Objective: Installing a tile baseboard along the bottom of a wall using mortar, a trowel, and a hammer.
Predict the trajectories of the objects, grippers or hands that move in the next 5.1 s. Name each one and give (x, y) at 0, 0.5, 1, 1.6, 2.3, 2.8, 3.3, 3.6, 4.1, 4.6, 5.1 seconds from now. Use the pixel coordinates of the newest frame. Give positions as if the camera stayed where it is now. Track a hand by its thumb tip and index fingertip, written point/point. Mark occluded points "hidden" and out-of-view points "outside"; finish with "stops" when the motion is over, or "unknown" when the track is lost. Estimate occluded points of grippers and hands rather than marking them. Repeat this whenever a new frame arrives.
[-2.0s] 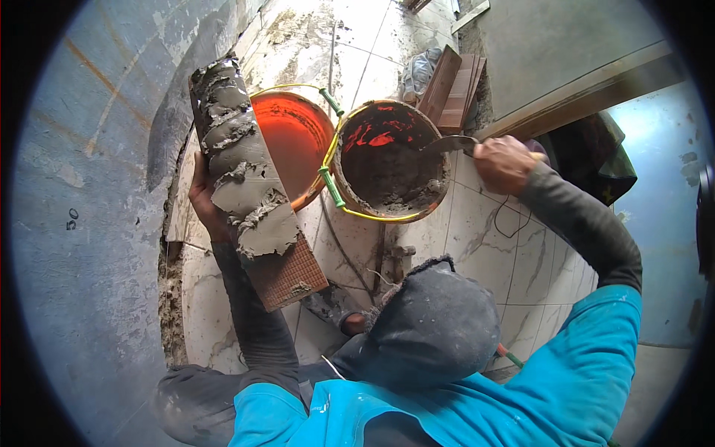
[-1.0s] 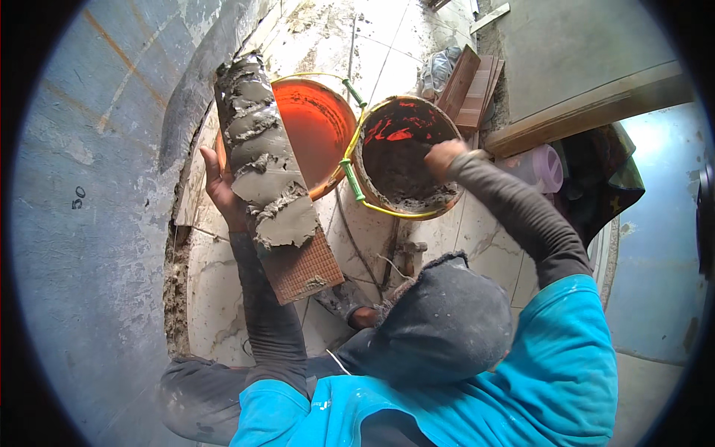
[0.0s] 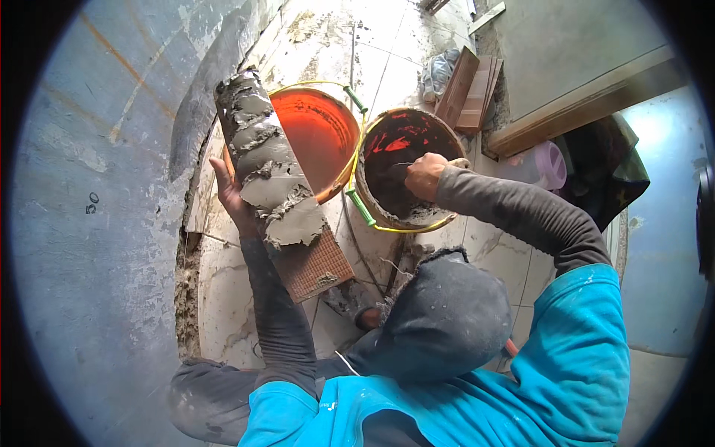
long baseboard tile: (277, 188) (282, 184) (287, 164) (297, 149) (311, 147) (332, 134) (328, 126) (330, 112) (327, 124) (311, 148) (302, 153)
steel trowel with pale handle: (404, 171) (401, 188) (441, 198) (397, 214) (424, 226) (413, 201) (448, 243) (428, 195) (480, 200) (436, 185) (403, 176)
left hand: (212, 160)/(244, 136) (217, 156)/(242, 132) (221, 140)/(253, 113) (228, 119)/(255, 96) (243, 115)/(269, 93) (267, 99)/(295, 79) (265, 93)/(293, 71) (269, 83)/(295, 60) (263, 88)/(294, 68) (271, 110)/(288, 95) (249, 124)/(293, 97)
right hand: (422, 188)/(424, 186) (432, 196)/(429, 192) (482, 241)/(466, 229) (402, 242)/(405, 222) (436, 257)/(443, 238) (406, 237)/(418, 214) (459, 271)/(463, 260) (461, 235)/(441, 251) (480, 262)/(483, 239) (468, 210)/(467, 196) (418, 193)/(419, 193)

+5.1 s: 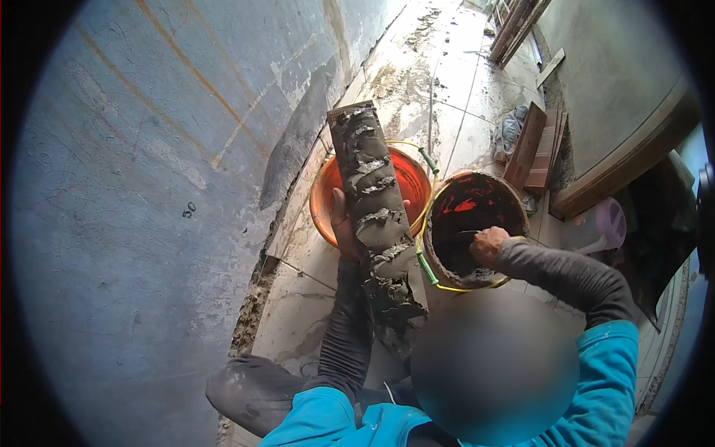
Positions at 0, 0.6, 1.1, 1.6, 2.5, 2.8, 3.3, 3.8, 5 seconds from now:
long baseboard tile: (375, 207) (386, 217) (377, 216) (371, 219) (407, 223) (410, 228) (385, 210) (368, 223) (374, 203)
steel trowel with pale handle: (469, 235) (497, 240) (490, 249) (465, 241) (472, 142) (466, 133) (516, 245) (472, 249) (510, 249)
left hand: (333, 178)/(370, 159) (347, 188)/(370, 179) (338, 189)/(359, 178) (330, 197)/(354, 184) (374, 198)/(400, 193) (381, 204)/(403, 198) (346, 191)/(357, 178) (325, 195)/(344, 177) (332, 179)/(352, 163)
right hand: (481, 252)/(483, 251) (530, 279)/(519, 273) (519, 270)/(519, 256) (484, 257)/(485, 256) (495, 186)/(497, 163) (507, 164)/(500, 144) (541, 256)/(541, 250) (504, 256)/(505, 253) (531, 248)/(523, 235)

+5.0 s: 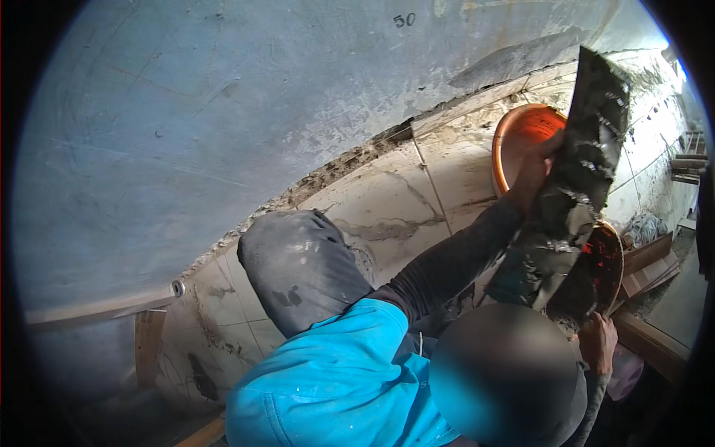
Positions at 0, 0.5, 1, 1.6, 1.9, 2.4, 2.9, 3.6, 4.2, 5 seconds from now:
long baseboard tile: (572, 184) (688, 206) (365, 204) (343, 215) (347, 196) (344, 183) (347, 169) (340, 170) (352, 163) (338, 168)
left hand: (557, 129)/(581, 135) (639, 137)/(671, 149) (327, 276)/(296, 250) (318, 245)/(325, 233) (327, 220)/(329, 216) (316, 204)/(319, 201) (313, 186)/(317, 187) (334, 175)/(297, 199) (333, 171)/(322, 178) (337, 170)/(326, 182)
right hand: (592, 326)/(597, 311) (637, 344)/(652, 307) (589, 178)/(568, 154) (419, 188)/(415, 195) (415, 165)/(410, 168) (409, 145)/(404, 150) (410, 138)/(402, 143) (367, 156)/(399, 139) (373, 160)/(401, 140) (502, 339)/(526, 334)

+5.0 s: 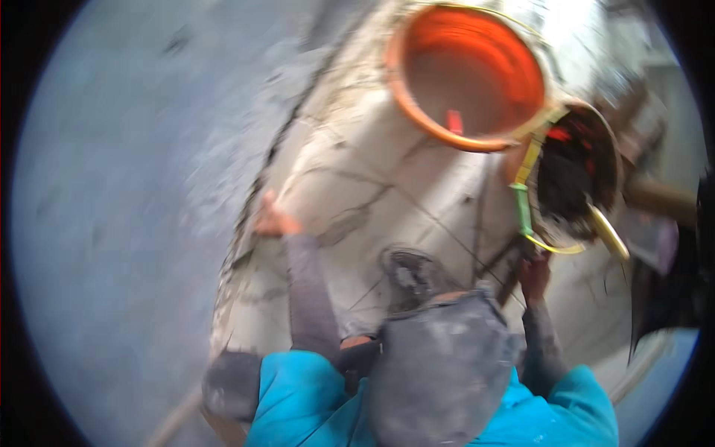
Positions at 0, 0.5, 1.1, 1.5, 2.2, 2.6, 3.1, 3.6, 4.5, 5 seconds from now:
long baseboard tile: (268, 190) (268, 191) (265, 203) (266, 204) (261, 200) (264, 192) stops
wooden-handled hammer: (514, 279) (509, 242) (335, 226) (316, 218) (311, 248) (312, 234) (315, 242) (308, 229) (304, 215) (310, 217)
left hand: (268, 193)/(267, 208) (265, 193)/(251, 214) (271, 192)/(252, 231) (270, 194)/(252, 228) (263, 194)/(251, 221) (262, 197)/(253, 221) (257, 205)/(255, 211) (257, 204)/(257, 214) (255, 204)/(252, 212) (255, 203)/(252, 211)
right hand: (521, 262)/(542, 245) (543, 262)/(547, 255) (411, 207)/(413, 209) (371, 206)/(370, 209) (362, 269)/(343, 271) (364, 272)/(362, 265) (358, 276)/(355, 272) (355, 255)/(354, 253) (357, 252)/(354, 249) (356, 248)/(352, 243)

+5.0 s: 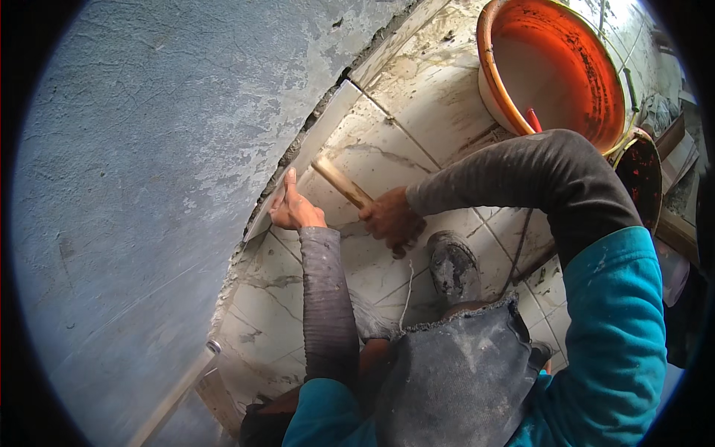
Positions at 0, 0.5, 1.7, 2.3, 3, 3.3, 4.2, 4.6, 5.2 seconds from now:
wooden-handled hammer: (355, 196) (352, 187) (363, 181) (356, 180) (353, 186) (354, 194) (360, 185) (360, 178) (367, 171)
left hand: (290, 170)/(284, 179) (301, 168)/(283, 196) (302, 160)/(272, 207) (300, 158)/(278, 188) (300, 158)/(279, 189) (300, 159)/(278, 185) (307, 158)/(278, 189) (302, 157)/(276, 191) (304, 155)/(276, 203)

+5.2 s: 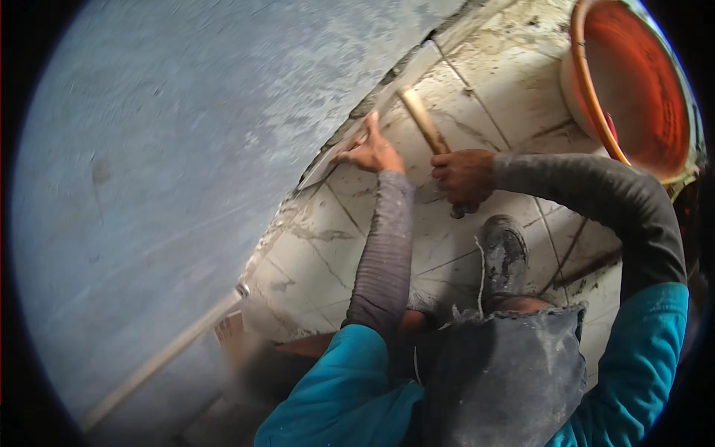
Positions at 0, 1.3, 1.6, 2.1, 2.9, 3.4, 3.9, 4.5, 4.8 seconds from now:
wooden-handled hammer: (433, 140) (426, 145) (424, 143) (427, 149) (451, 147) (499, 178) (473, 190) stops
left hand: (371, 113)/(334, 158) (368, 114)/(334, 159) (364, 114)/(333, 157) (365, 115)/(341, 150) (372, 111)/(343, 146) (373, 106)/(334, 154) stops
right hand: (466, 206)/(465, 197) (457, 202)/(460, 195) (448, 206)/(452, 197) (446, 209)/(456, 196) (438, 211)/(450, 201) (464, 195)/(455, 186) (485, 91)/(482, 80) (454, 76)/(451, 67) (451, 69)/(450, 60)

